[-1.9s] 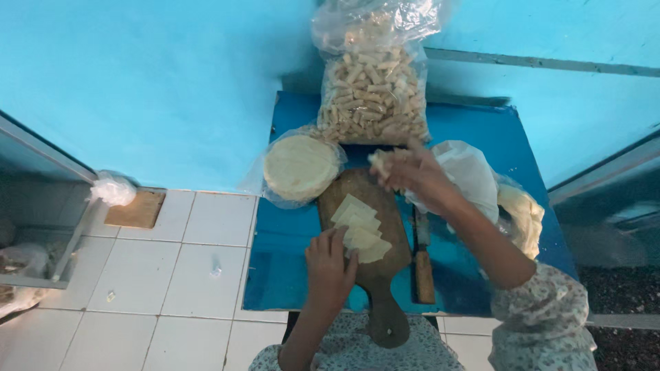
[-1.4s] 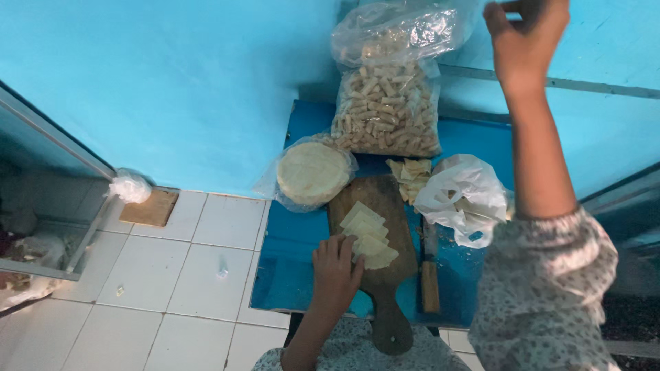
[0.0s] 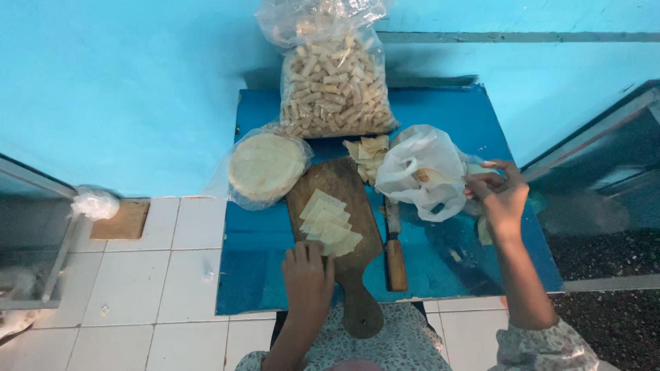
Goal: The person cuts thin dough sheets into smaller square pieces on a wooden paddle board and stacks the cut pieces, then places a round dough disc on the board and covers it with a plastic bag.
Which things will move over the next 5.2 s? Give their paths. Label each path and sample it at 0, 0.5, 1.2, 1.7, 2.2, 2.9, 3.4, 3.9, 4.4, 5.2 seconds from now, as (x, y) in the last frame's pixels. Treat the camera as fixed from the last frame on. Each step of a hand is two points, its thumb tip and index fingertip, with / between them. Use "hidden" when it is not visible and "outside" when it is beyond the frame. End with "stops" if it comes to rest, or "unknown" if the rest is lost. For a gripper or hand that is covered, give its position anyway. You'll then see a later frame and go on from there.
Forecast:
white plastic spoon: (445, 177) (355, 234) (350, 230) (348, 233) (419, 195) hidden hidden hidden hidden hidden
left hand: (332, 258)/(319, 247) (328, 252)/(321, 250) (329, 249)/(320, 241) (330, 249)/(321, 240) (334, 248)/(329, 239) (335, 251)/(331, 239) (336, 251)/(329, 234) (336, 258)/(326, 230) (334, 249)/(327, 226) (332, 244)/(331, 235)
right hand: (468, 180)/(483, 165) (386, 228)/(391, 214) (382, 234)/(387, 222) (384, 236)/(388, 223) (450, 199)/(471, 181) (354, 242)/(358, 218) (345, 251)/(347, 229) (355, 254)/(345, 234) (348, 245)/(346, 220) (348, 238)/(341, 222)

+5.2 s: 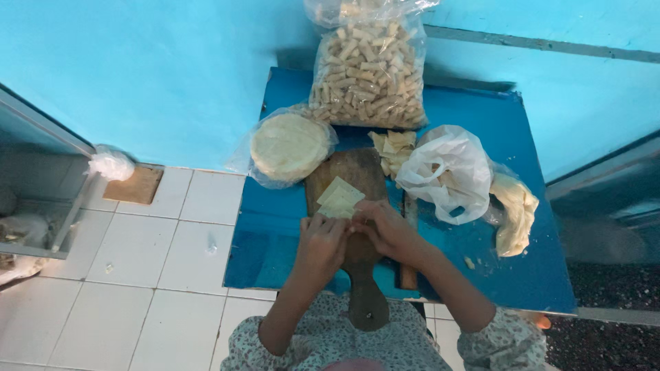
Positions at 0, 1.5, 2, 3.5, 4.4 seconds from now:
square dough wrapper: (350, 226) (347, 220) (347, 220) (349, 198) hidden
left hand: (346, 233)/(347, 224) (342, 234)/(347, 219) (335, 233)/(340, 221) (339, 243)/(338, 237) (347, 243)/(341, 239)
right hand: (363, 230)/(359, 213) (369, 231)/(359, 213) (371, 231)/(362, 207) (350, 206)/(347, 171) outside

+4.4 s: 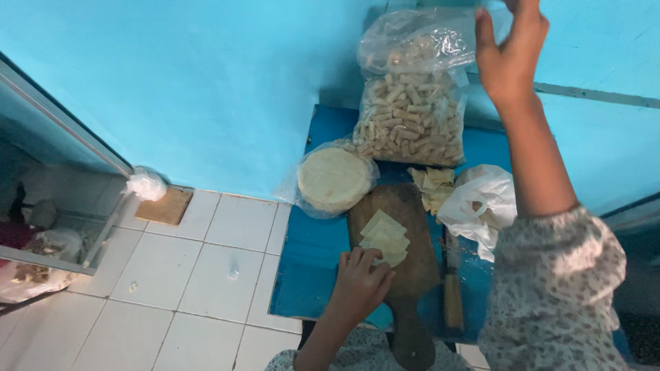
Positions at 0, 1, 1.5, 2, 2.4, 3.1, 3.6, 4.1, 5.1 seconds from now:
white plastic spoon: (489, 216) (502, 217) (501, 223) (467, 229) (396, 249) (394, 250) (513, 220) hidden hidden
left hand: (391, 277)/(385, 273) (373, 258)/(368, 255) (369, 256)/(360, 237) (367, 253)/(359, 235) (368, 250)/(363, 231) (369, 253)/(369, 234) (374, 253)/(380, 239) (377, 262)/(378, 256) (379, 262)/(382, 251)
right hand: (492, 36)/outside (513, 225)/(518, 208) (513, 224)/(526, 206) (492, 233)/(501, 211) (416, 252)/(421, 234) (419, 258)/(425, 247) (533, 225)/(559, 212) (416, 252)/(424, 232) (387, 265)/(398, 237)

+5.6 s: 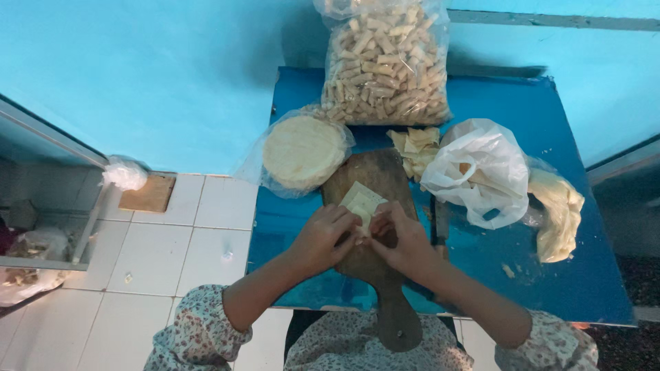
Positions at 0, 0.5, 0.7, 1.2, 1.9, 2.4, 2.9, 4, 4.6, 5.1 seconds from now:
square dough wrapper: (362, 231) (362, 233) (361, 233) (360, 229) (357, 223) (359, 221) (361, 218) (349, 198) (393, 94) hidden
left hand: (357, 239)/(356, 229) (352, 244)/(355, 233) (355, 252)/(354, 234) (353, 235)/(355, 228) (356, 237)/(354, 227) (350, 229)/(351, 223) (351, 227)/(353, 219) (343, 210)/(340, 188) stops
right hand: (366, 240)/(377, 215) (375, 246)/(372, 234) (372, 239)/(374, 223) (372, 235)/(371, 217) (367, 235)/(364, 219) (368, 228)/(367, 216) (369, 225)/(368, 215) (363, 212)/(352, 195) (401, 102)/(417, 63) unknown

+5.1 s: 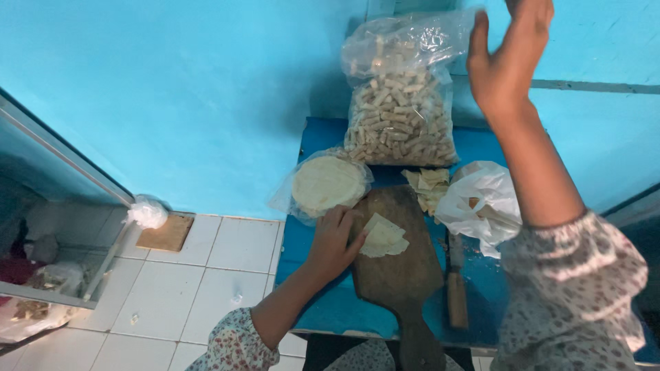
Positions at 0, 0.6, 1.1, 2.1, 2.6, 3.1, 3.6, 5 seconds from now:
white plastic spoon: (495, 214) (501, 214) (497, 216) (518, 215) (403, 229) (396, 242) (507, 216) (516, 210)
left hand: (365, 233)/(359, 215) (367, 252)/(358, 237) (369, 246)/(357, 241) (368, 248)/(366, 226) (367, 247)/(364, 221) (371, 244)/(367, 218) (375, 248)/(376, 226) (374, 252)/(377, 227)

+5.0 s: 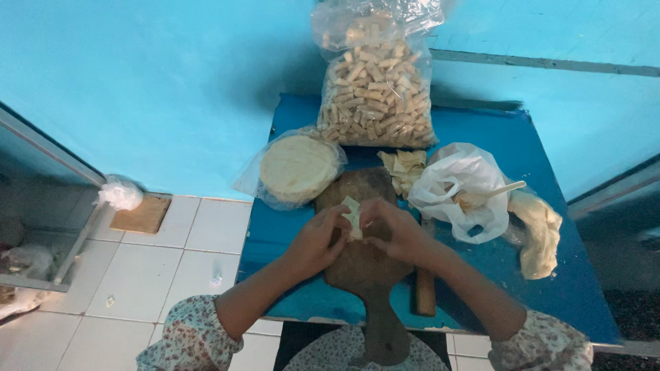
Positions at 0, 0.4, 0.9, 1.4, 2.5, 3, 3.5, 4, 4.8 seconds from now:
square dough wrapper: (352, 217) (351, 217) (352, 217) (354, 215) (353, 210) (354, 212) (352, 209) (350, 206) (347, 205)
left hand: (344, 237)/(347, 212) (345, 244)/(347, 210) (347, 247)/(348, 207) (345, 232)/(350, 200) (346, 230)/(347, 222) (345, 225)/(345, 221) (346, 223)/(346, 217) (344, 221)/(344, 215) (339, 215)/(341, 194)
right hand: (368, 241)/(364, 218) (362, 232)/(360, 215) (366, 235)/(363, 215) (363, 233)/(364, 209) (365, 229)/(362, 213) (364, 225)/(361, 206) (362, 225)/(359, 215) (367, 226)/(361, 214) (362, 215)/(356, 201)

